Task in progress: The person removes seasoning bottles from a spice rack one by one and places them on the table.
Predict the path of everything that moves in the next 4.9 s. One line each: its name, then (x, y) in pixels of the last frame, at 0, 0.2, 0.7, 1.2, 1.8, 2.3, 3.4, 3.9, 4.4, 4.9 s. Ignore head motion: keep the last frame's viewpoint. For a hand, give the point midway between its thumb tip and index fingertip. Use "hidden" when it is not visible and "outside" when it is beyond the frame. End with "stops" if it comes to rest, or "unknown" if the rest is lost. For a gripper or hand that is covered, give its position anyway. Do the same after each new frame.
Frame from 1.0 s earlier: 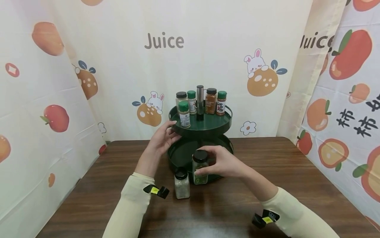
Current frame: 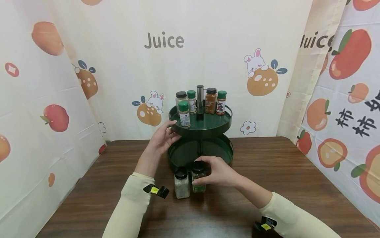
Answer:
black-capped jar of green herbs: (198, 177) (198, 179) (197, 182) (197, 183) (198, 183) (198, 184) stops
right hand: (193, 175) (192, 176) (191, 180) (191, 181) (192, 182) (192, 183) (191, 184) (191, 183) (194, 177) (199, 169)

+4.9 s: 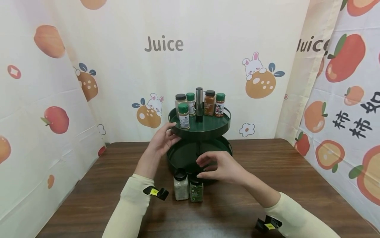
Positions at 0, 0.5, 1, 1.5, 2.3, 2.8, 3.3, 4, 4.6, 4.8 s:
right hand: (198, 170) (201, 161) (204, 143) (204, 130) (196, 114) (189, 110) (183, 110) (178, 111) stops

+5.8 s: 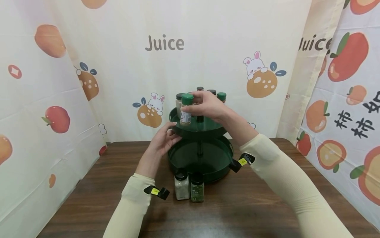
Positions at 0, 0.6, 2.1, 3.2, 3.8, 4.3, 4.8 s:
green-capped shaker of pale seasoning: (186, 110) (192, 113) (205, 141) (210, 151) (213, 160) (212, 171) (210, 177)
right hand: (183, 103) (189, 107) (203, 136) (208, 147) (210, 157) (209, 169) (207, 176)

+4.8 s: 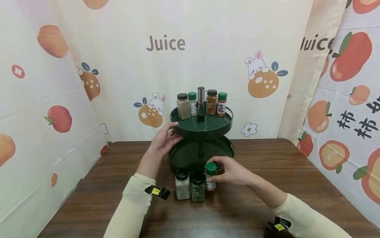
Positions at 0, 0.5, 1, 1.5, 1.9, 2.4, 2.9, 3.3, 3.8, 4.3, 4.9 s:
green-capped shaker of pale seasoning: (211, 177) (210, 181) (210, 184) stops
black-capped jar of orange spice: (211, 102) (211, 102) (211, 102) (211, 102) (211, 102) (211, 102) (211, 102) (215, 103) (216, 104) (216, 104) (219, 107)
left hand: (176, 121) (176, 122) (176, 122) (176, 122) (176, 121) (184, 124) (184, 124) (178, 122) (181, 122) (187, 125) (179, 122)
right hand: (207, 176) (206, 180) (206, 183) stops

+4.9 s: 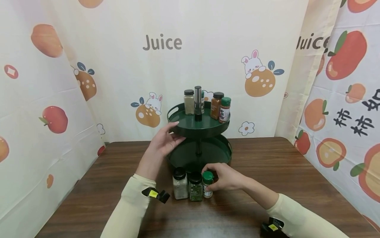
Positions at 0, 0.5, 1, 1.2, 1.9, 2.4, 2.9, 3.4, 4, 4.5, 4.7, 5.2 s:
black-capped jar of orange spice: (217, 106) (219, 108) (219, 108) (219, 108) (218, 112) (219, 112) (217, 114) (212, 115) (211, 116) (204, 117) (201, 117) (200, 117)
left hand: (176, 122) (178, 122) (186, 127) (183, 125) (174, 121) (185, 126) (178, 124) (174, 121) (182, 125) (175, 121) stops

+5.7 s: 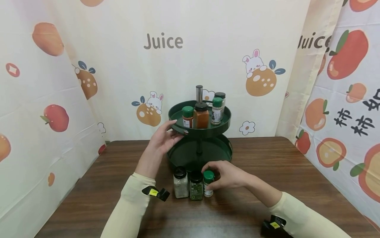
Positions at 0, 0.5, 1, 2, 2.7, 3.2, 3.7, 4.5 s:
right hand: (204, 182) (211, 168) (216, 160) (219, 127) (211, 113) (200, 112) (196, 114) (196, 117)

